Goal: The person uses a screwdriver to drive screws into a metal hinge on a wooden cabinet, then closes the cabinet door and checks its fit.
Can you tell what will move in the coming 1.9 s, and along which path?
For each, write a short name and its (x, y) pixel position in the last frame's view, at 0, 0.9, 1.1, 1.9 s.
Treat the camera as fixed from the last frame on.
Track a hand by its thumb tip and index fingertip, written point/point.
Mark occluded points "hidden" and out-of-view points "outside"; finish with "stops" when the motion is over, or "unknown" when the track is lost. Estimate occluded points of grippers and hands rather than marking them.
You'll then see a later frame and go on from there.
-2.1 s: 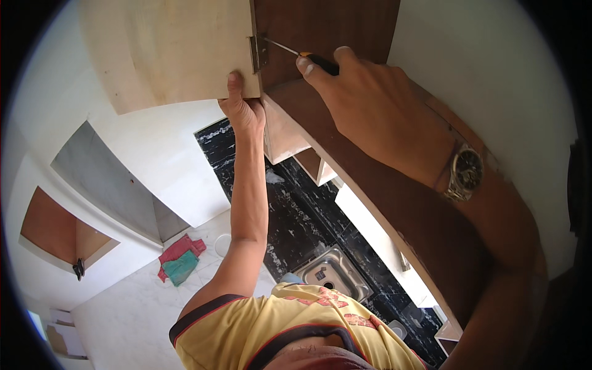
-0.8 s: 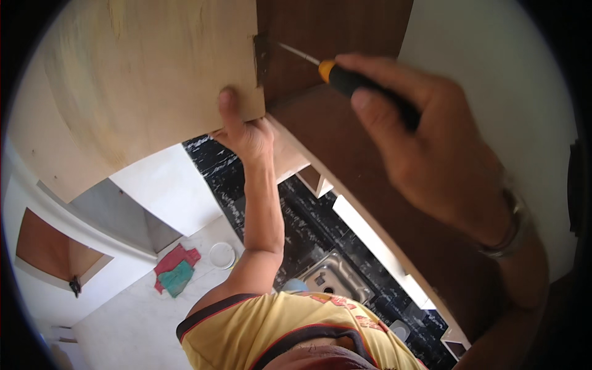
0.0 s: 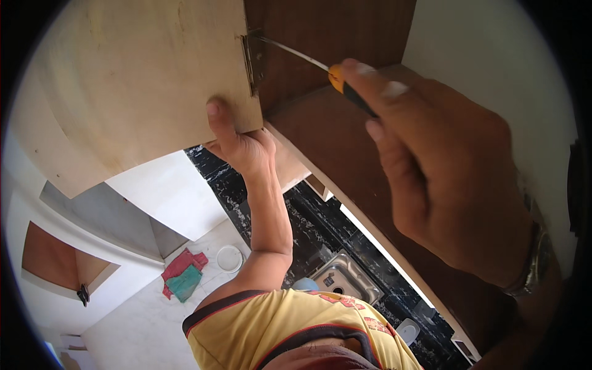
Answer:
black and yellow screwdriver: (339, 80) (347, 85) (339, 89) (477, 122)
light plywood cabinet door: (139, 83) (125, 82) (110, 93) (91, 120)
left hand: (208, 107)/(194, 87) (211, 108)/(197, 87) (207, 107)/(195, 89) (77, 256)/(73, 234)
right hand: (378, 125)/(338, 67) (388, 126)/(350, 64) (391, 125)/(369, 74) (484, 136)/(488, 122)

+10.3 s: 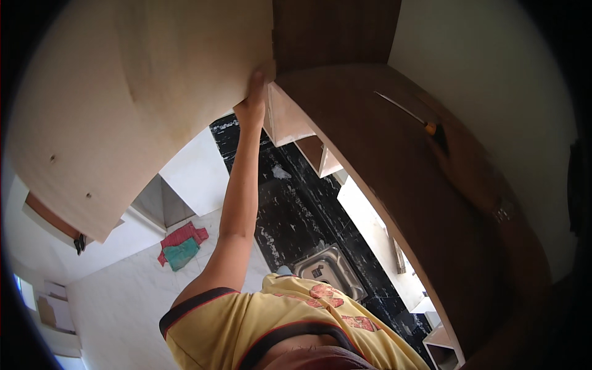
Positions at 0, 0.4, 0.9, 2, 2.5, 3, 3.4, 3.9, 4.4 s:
black and yellow screwdriver: (432, 129) (327, 63) (308, 62) (310, 57) (315, 36) (307, 49) (304, 53) (305, 50) (304, 46)
light plywood cabinet door: (139, 88) (170, 61) (174, 48) (176, 46) (181, 42) (180, 44) (181, 41) (177, 45) (182, 35)
left hand: (259, 74)/(243, 64) (249, 77)/(232, 65) (245, 76)/(235, 62) (246, 77)/(235, 63) (261, 72)/(245, 58) (259, 72)/(243, 58) (258, 72)/(244, 59) (260, 72)/(244, 58) (256, 68)/(246, 54)
right hand: (432, 139)/(438, 119) (345, 91)/(345, 69) (319, 80)/(321, 67) (321, 73)/(318, 52) (335, 27)/(324, 40) (319, 57)/(320, 53) (318, 66)/(319, 60) (316, 71)/(317, 64) (317, 64)/(316, 48)

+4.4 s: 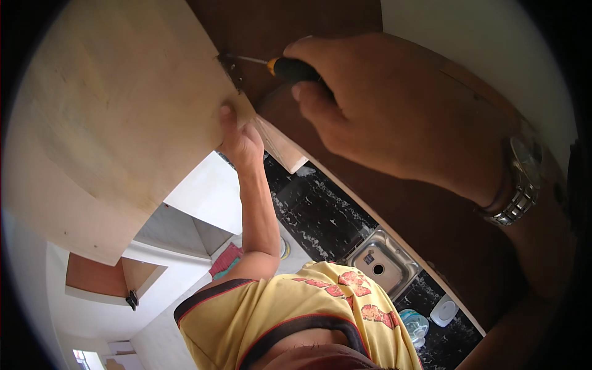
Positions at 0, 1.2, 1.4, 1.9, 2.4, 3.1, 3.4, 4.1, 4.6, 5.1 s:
black and yellow screwdriver: (279, 68) (280, 71) (293, 63) (309, 79) (301, 90) (321, 82) (332, 81) (306, 92) (326, 99) (327, 85)
light plywood cabinet door: (116, 116) (115, 118) (111, 111) (109, 109) (119, 121) (119, 121) (113, 105) (150, 129) (158, 124) (154, 127)
left hand: (227, 109)/(208, 92) (227, 107)/(217, 92) (226, 111)/(218, 92) (222, 116)/(212, 95) (226, 122)/(215, 101) (223, 126)/(216, 101) (227, 127)/(221, 98) (240, 122)/(226, 103) (254, 119)/(234, 102) (250, 111)/(227, 99)
right hand: (315, 94)/(300, 62) (331, 104)/(308, 67) (341, 106)/(312, 71) (344, 112)/(326, 74) (346, 118)/(333, 86) (356, 143)/(331, 114) (368, 130)/(345, 110) (350, 123)/(340, 95) (363, 134)/(343, 103) (365, 120)/(345, 91)

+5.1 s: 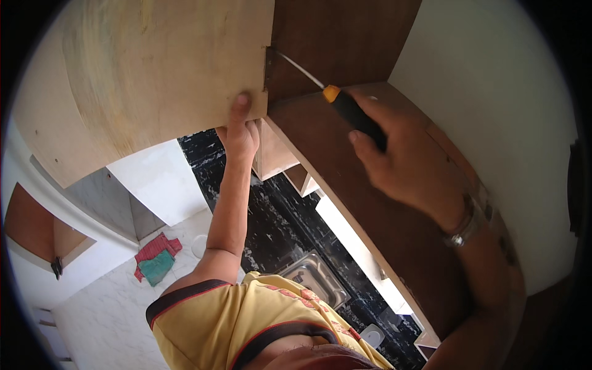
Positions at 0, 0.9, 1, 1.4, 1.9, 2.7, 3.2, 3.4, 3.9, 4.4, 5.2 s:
black and yellow screwdriver: (335, 96) (341, 95) (347, 83) (346, 83) (351, 77) (350, 78) (359, 81) (361, 64) (344, 61) (359, 67) (353, 73)
light plywood cabinet door: (143, 74) (152, 85) (153, 85) (154, 79) (155, 93) (159, 99) (170, 92) (161, 80) (148, 73) (154, 65) (146, 61)
left hand: (245, 96)/(225, 76) (247, 95)/(229, 73) (248, 94)/(231, 71) (249, 93)/(230, 69) (248, 94)/(231, 73) (250, 96)/(234, 76) (263, 95)/(246, 76) (259, 86)/(239, 67) (248, 85)/(230, 69) stops
right hand: (359, 138)/(347, 108) (366, 140)/(351, 103) (369, 129)/(359, 84) (372, 116)/(364, 80) (373, 109)/(371, 72) (383, 99)/(380, 84) (393, 107)/(389, 87) (399, 81)/(395, 66) (383, 76)/(378, 57) (387, 77)/(381, 51) (377, 100)/(374, 77)

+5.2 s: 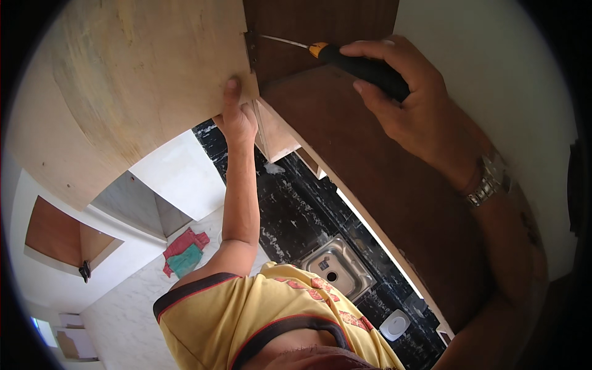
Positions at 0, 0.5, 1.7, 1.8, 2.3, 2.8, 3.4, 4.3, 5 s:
black and yellow screwdriver: (324, 52) (307, 43) (326, 85) (388, 76) (414, 65) (275, 44) (304, 54) (313, 51) (401, 83)
light plywood cabinet door: (130, 79) (135, 86) (134, 80) (138, 82) (146, 76) (120, 75) (124, 71) (121, 71) (114, 72)
left hand: (230, 82)/(216, 69) (232, 85)/(217, 69) (236, 80)/(218, 65) (232, 77)/(218, 64) (230, 77)/(214, 64) (212, 77)/(201, 62) (219, 78)/(205, 62) (215, 86)/(202, 67) (209, 87)/(198, 67)
right hand: (358, 77)/(349, 52) (344, 40)/(336, 17) (361, 51)/(356, 37) (409, 53)/(412, 53) (426, 82)/(432, 83) (322, 86)/(325, 52) (347, 95)/(346, 67) (372, 100)/(362, 61) (425, 106)/(431, 85)

